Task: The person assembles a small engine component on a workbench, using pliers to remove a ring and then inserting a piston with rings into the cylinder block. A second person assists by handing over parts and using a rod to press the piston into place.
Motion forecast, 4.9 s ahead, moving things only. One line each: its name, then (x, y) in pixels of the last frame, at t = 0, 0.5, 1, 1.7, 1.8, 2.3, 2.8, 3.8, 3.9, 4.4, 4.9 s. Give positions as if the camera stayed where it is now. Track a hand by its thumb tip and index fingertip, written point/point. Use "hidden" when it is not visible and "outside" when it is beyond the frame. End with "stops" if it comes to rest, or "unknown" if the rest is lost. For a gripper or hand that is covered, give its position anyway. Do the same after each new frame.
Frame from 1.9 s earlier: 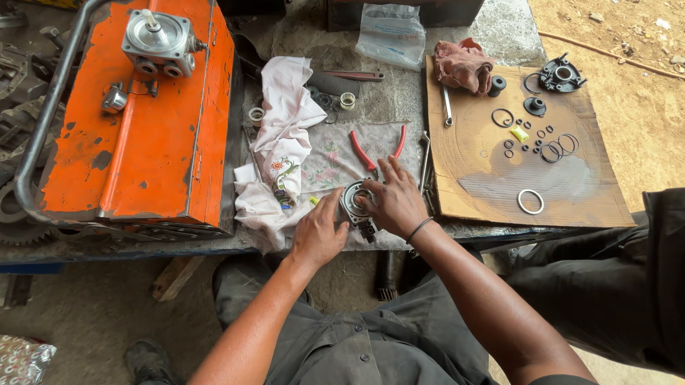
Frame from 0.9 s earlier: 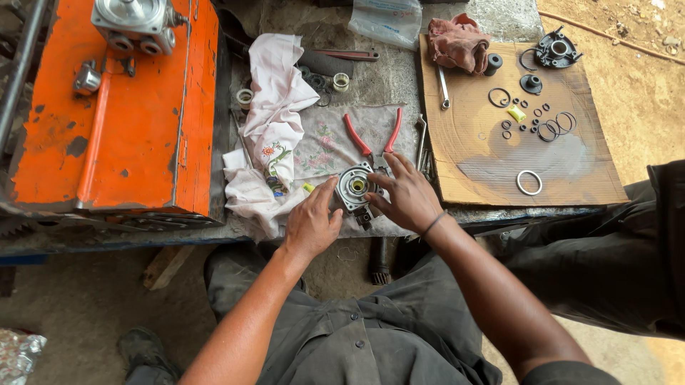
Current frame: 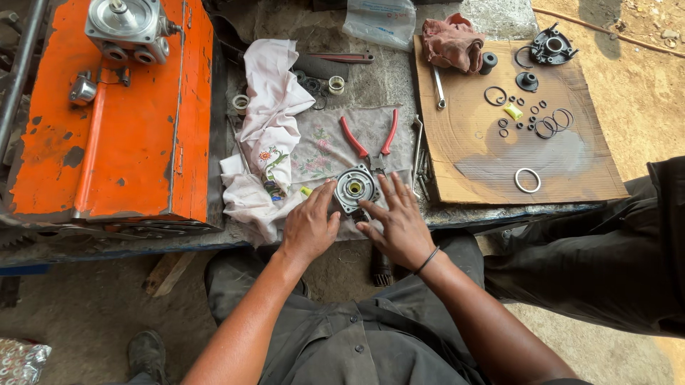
left hand: (337, 215)/(331, 181) (334, 214)/(330, 180) (335, 213)/(331, 181) (333, 211)/(331, 181) (333, 213)/(330, 182) (275, 223)/(258, 197) (268, 206)/(260, 197) (265, 223)/(272, 202) (252, 217)/(260, 199) (266, 185)/(240, 160) (357, 229)/(321, 192)
right hand: (359, 225)/(362, 201) (336, 216)/(340, 179) (352, 230)/(366, 194) (347, 196)/(357, 161) (351, 195)/(363, 163) (330, 267)/(325, 232) (260, 209)/(252, 214) (270, 210)/(262, 204) (276, 217)/(267, 207) (379, 234)/(375, 226) (366, 249)/(387, 204)

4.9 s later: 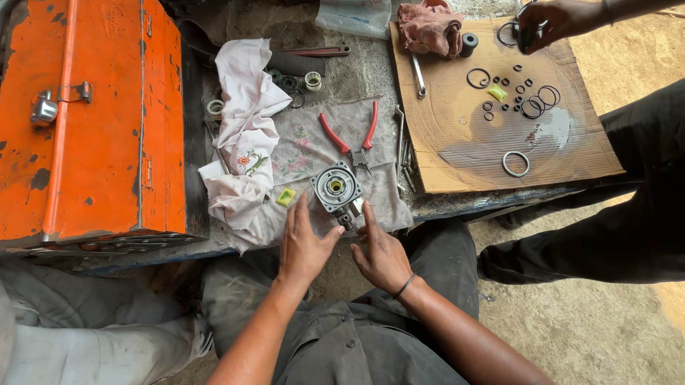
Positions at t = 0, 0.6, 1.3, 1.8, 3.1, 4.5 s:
silver metal cylinder block: (337, 189) (337, 189) (337, 189) (337, 189) (321, 191) (329, 192)
left hand: (341, 228)/(303, 193) (353, 235)/(343, 239) (361, 259)/(350, 261) (352, 264)/(341, 265) (300, 230)/(313, 236) (324, 226)/(327, 235)
right hand: (353, 247)/(370, 200) (359, 250)/(379, 201) (365, 247)/(385, 199) (362, 246)/(381, 199) (357, 244)/(366, 204) (358, 244)/(362, 210)

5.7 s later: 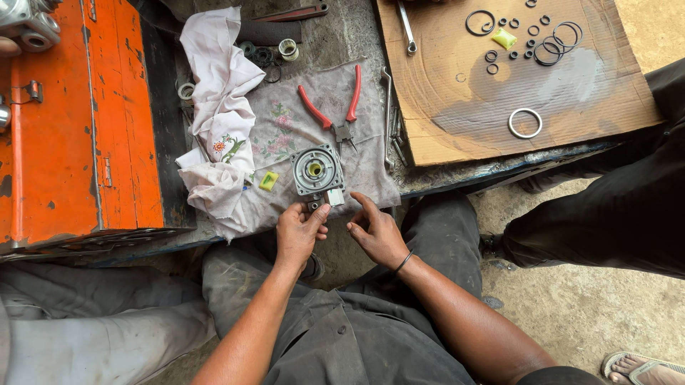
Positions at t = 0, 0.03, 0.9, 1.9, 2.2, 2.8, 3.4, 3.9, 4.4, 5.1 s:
silver metal cylinder block: (317, 173) (317, 173) (317, 173) (317, 173) (321, 175) (338, 201) (332, 178) (346, 165) (328, 170) (316, 173)
left hand: (327, 206)/(323, 211) (327, 206)/(322, 211) (332, 215)/(315, 207) (335, 212)/(324, 210) (334, 211)/(334, 213) (343, 230)/(338, 219) (350, 214)/(341, 208) (382, 194)/(365, 198) (345, 206)/(340, 207) (349, 246)/(343, 251)
right hand: (349, 227)/(353, 191) (349, 227)/(353, 191) (350, 228)/(354, 193) (349, 221)/(355, 192) (352, 206)/(348, 198) (360, 225)/(356, 213) (368, 197)/(363, 201) (391, 178)/(373, 181) (363, 188)/(356, 197) (347, 246)/(352, 243)

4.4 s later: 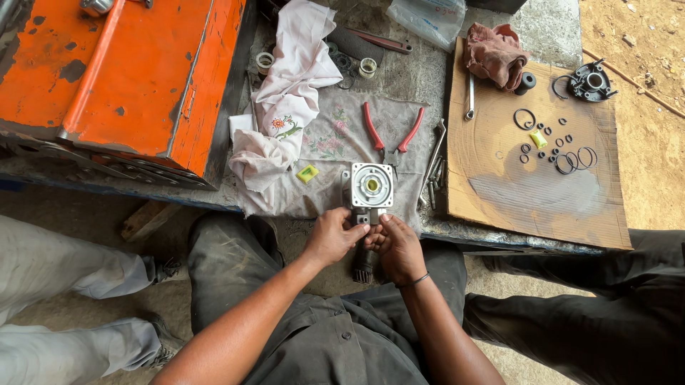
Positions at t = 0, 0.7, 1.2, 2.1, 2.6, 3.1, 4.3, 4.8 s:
left hand: (367, 226)/(360, 225) (342, 263)/(332, 266) (331, 262)/(320, 262) (330, 259)/(319, 259) (328, 262)/(320, 261) stops
right hand: (387, 216)/(377, 221) (341, 263)/(344, 261) (337, 264)/(342, 263) (336, 260)/(341, 259) (334, 264)/(339, 262) stops

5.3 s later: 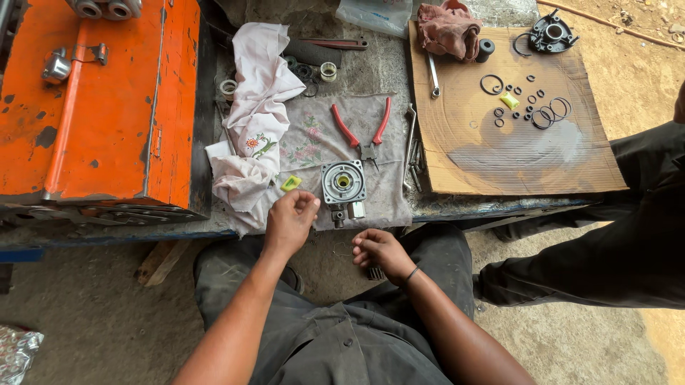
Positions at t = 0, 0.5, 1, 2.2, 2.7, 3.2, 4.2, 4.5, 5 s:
round metal piston: outside outside outside outside outside (405, 183) (328, 209) (291, 221) (288, 155)
left hand: (318, 201)/(313, 203) (335, 178)/(324, 182) (337, 188)/(331, 178) (343, 213)/(324, 174) (341, 205)/(321, 173) (394, 179)/(391, 154) (324, 198)/(340, 200) (297, 207)/(318, 207) (305, 143)/(305, 142)
right hand: (360, 241)/(356, 244) (366, 185)/(365, 187) (367, 193)/(363, 189) (356, 212)/(368, 166) (354, 212)/(367, 169) (434, 196)/(418, 187) (350, 235)/(331, 231) (354, 250)/(352, 232) (366, 239)/(358, 232)

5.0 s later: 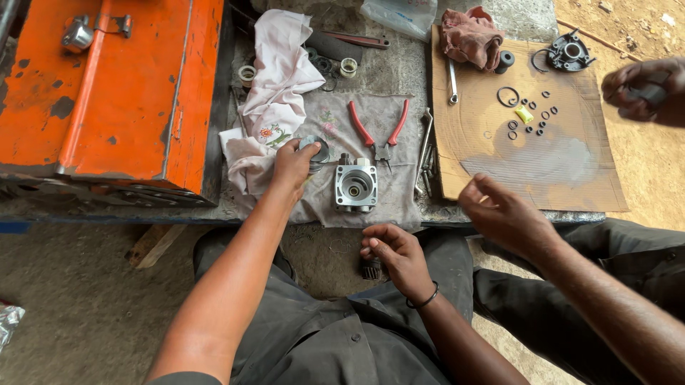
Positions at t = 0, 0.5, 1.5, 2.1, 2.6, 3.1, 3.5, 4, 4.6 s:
round metal piston: (314, 152) (322, 148) (307, 149) stops
small yellow grease packet: (303, 177) (303, 177) (303, 177) (303, 177) (303, 177) (303, 177) (303, 176) (325, 206) (363, 240)
left hand: (320, 139)/(319, 138) (326, 140)/(314, 131) (306, 139)/(305, 136) (291, 142)/(297, 134) (289, 141)/(296, 131) (294, 157)/(282, 135) (304, 188)/(293, 178) (314, 216)/(313, 213) (354, 249)/(351, 250)
right hand: (373, 241)/(366, 233) (385, 241)/(377, 237) (326, 146)/(328, 136) (316, 143)/(310, 139) (315, 140)/(307, 135) (323, 129)/(320, 124) (376, 217)/(370, 212) (360, 242)/(353, 234) (359, 251)/(360, 258)

